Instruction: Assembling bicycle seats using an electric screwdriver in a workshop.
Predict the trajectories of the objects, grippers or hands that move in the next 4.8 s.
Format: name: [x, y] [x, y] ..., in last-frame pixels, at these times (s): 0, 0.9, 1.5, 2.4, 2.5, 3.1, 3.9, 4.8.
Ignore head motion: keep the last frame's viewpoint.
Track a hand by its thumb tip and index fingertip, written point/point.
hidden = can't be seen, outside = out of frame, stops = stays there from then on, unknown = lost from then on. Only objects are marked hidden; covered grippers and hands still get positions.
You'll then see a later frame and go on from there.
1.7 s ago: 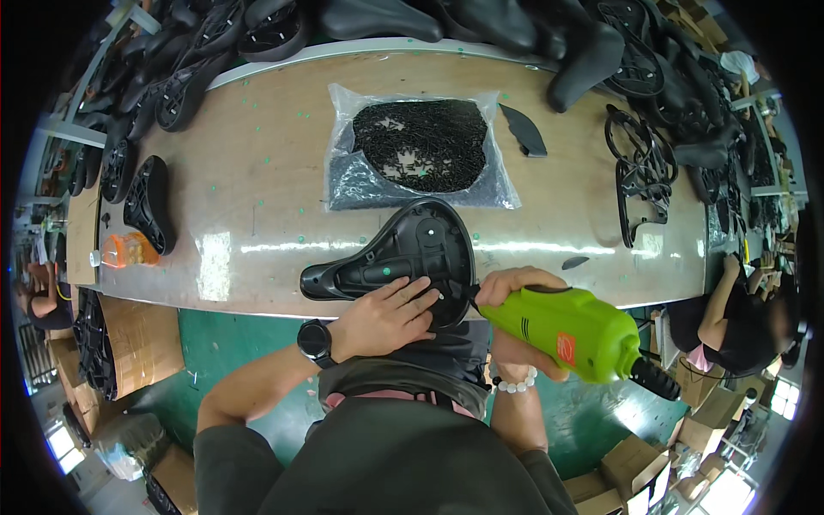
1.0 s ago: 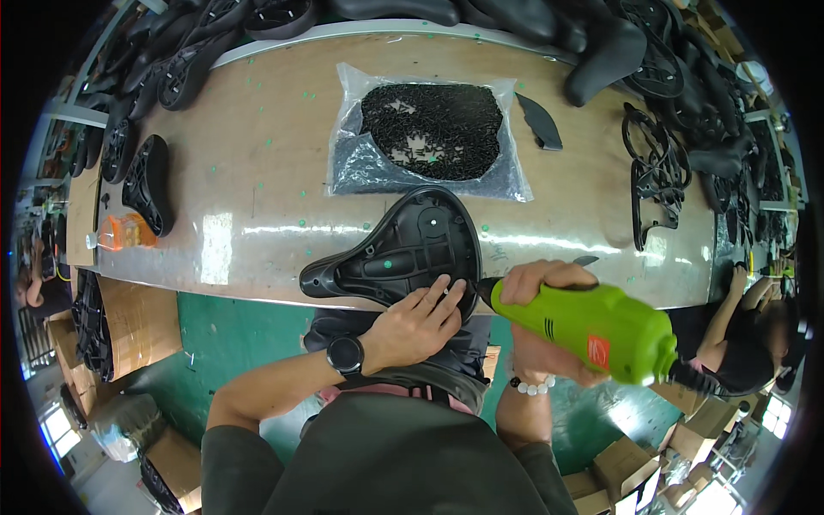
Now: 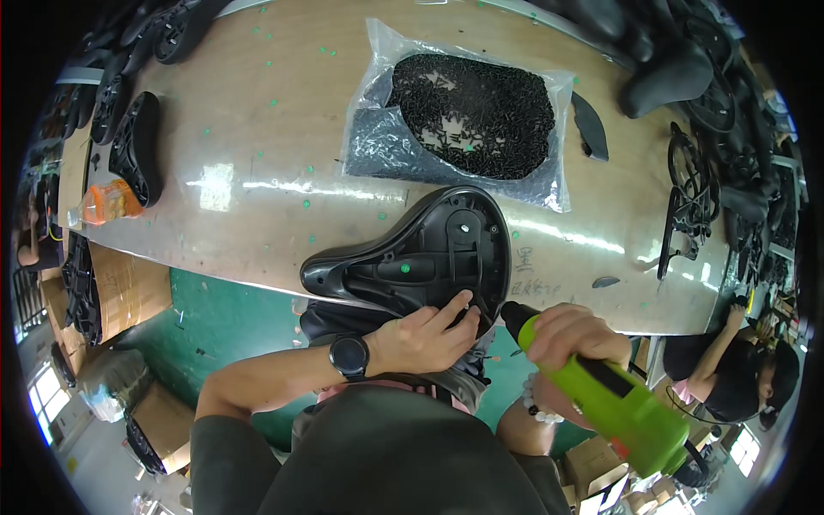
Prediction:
green electric screwdriver: [603, 393] [616, 378] [624, 369] [613, 358] [612, 354] [609, 358] [572, 423] [671, 354]
left hand: [465, 331]/[465, 320] [475, 313]/[467, 312] [410, 264]/[415, 290] [406, 254]/[381, 275] [389, 254]/[365, 275] [445, 344]/[455, 307] [446, 333]/[434, 313] [455, 341]/[440, 316]
right hand: [600, 365]/[597, 338] [637, 413]/[597, 330] [646, 433]/[609, 316] [644, 427]/[594, 295] [648, 422]/[601, 305] [652, 422]/[590, 303] [546, 391]/[547, 342] [687, 418]/[681, 308]

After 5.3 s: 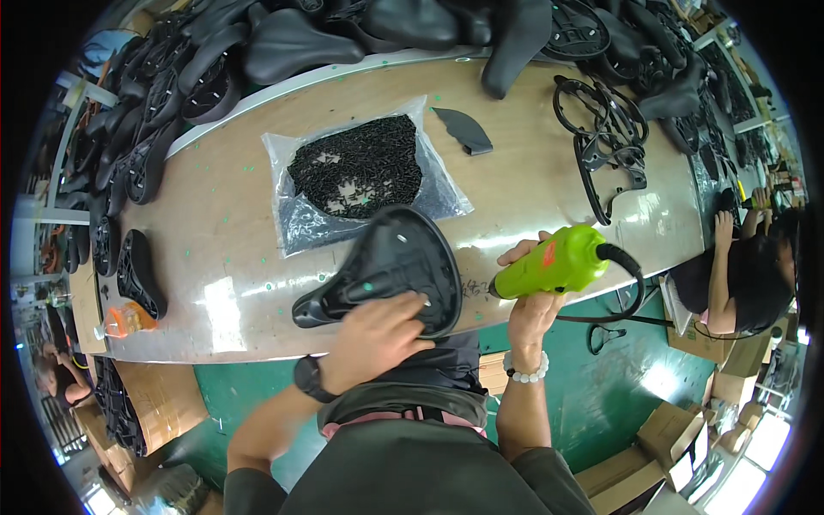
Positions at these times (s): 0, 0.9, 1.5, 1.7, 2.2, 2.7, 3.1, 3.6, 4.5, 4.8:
green electric screwdriver: [551, 267] [588, 344] [511, 389] [522, 355] [474, 169] [464, 170] [516, 247] [561, 368] [575, 379] [565, 391]
black bicycle seat: [386, 277] [390, 280] [390, 280] [390, 280] [390, 280] [386, 291] [379, 294] [371, 295] [391, 292] [393, 289]
left hand: [428, 351]/[412, 330] [302, 191]/[302, 179] [404, 330]/[398, 314] [395, 294]/[385, 261] [322, 178]/[320, 171] [415, 261]/[400, 260] [424, 278]/[413, 265] [326, 178]/[315, 165] [415, 307]/[421, 283] [411, 312]/[424, 277]
right hand: [544, 282]/[532, 242] [609, 435]/[574, 258] [547, 484]/[475, 315] [557, 456]/[476, 281] [514, 232]/[448, 130] [507, 229]/[420, 150] [564, 341]/[470, 184] [581, 462]/[528, 313] [597, 436]/[571, 332] [591, 449]/[563, 343]

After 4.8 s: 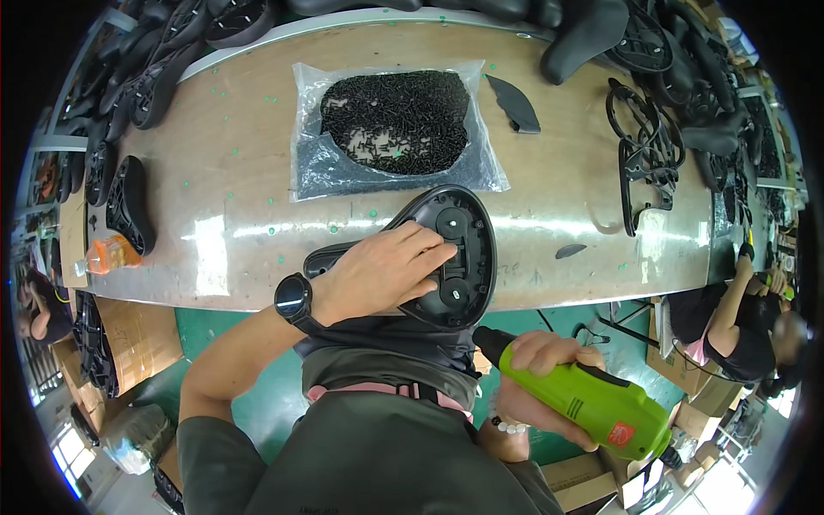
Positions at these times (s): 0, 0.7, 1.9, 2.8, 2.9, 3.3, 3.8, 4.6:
green electric screwdriver: [582, 398] [554, 412] [562, 384] [482, 253] [482, 235] [489, 189] [519, 194] [467, 232]
black bicycle seat: [420, 259] [419, 260] [391, 267] [392, 265] [392, 265] [396, 267] [396, 267] [393, 260]
left hand: [428, 285]/[451, 251] [429, 277]/[447, 244] [386, 253]/[374, 226] [385, 251]/[382, 234] [383, 249]/[381, 234] [380, 246]/[378, 229] [377, 249]/[381, 225] [374, 249]/[379, 225]
right hand: [592, 458]/[592, 350] [558, 462]/[564, 364] [571, 470]/[543, 300] [520, 364]/[419, 187] [536, 352]/[411, 192] [580, 277]/[421, 142] [639, 243]/[478, 142] [570, 305]/[395, 192]

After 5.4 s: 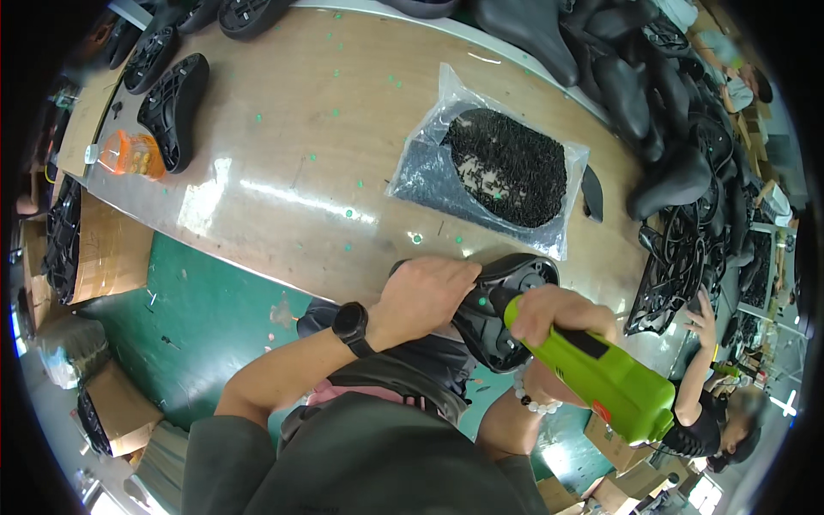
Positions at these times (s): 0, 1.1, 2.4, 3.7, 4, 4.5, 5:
green electric screwdriver: [592, 368] [597, 361] [654, 384] [621, 415] [609, 438] [608, 443] [620, 432]
left hand: [469, 286]/[476, 267] [474, 285]/[477, 271] [479, 289]/[476, 273] [472, 186]/[478, 170] [470, 280]/[482, 288] [469, 302]/[477, 302] [409, 139]/[400, 140]
right hand: [625, 395]/[555, 317] [611, 425]/[581, 325] [663, 455]/[661, 358] [601, 483]/[648, 352] [591, 505]/[659, 398] [586, 509]/[654, 406] [618, 495]/[655, 389]

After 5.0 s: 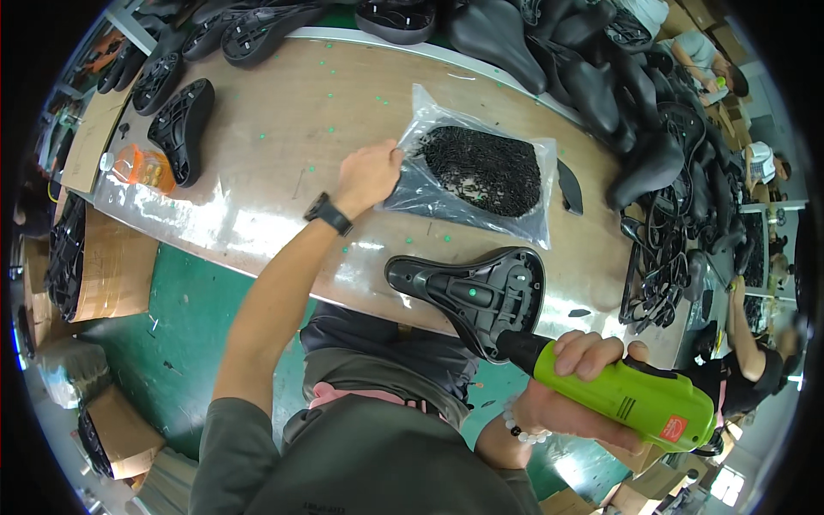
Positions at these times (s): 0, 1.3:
green electric screwdriver: [621, 390] [546, 400]
clear plastic bag of black screws: [471, 171] [416, 182]
left hand: [397, 152]/[389, 155] [449, 328]/[447, 313]
right hand: [632, 461]/[646, 339] [524, 470]/[530, 351]

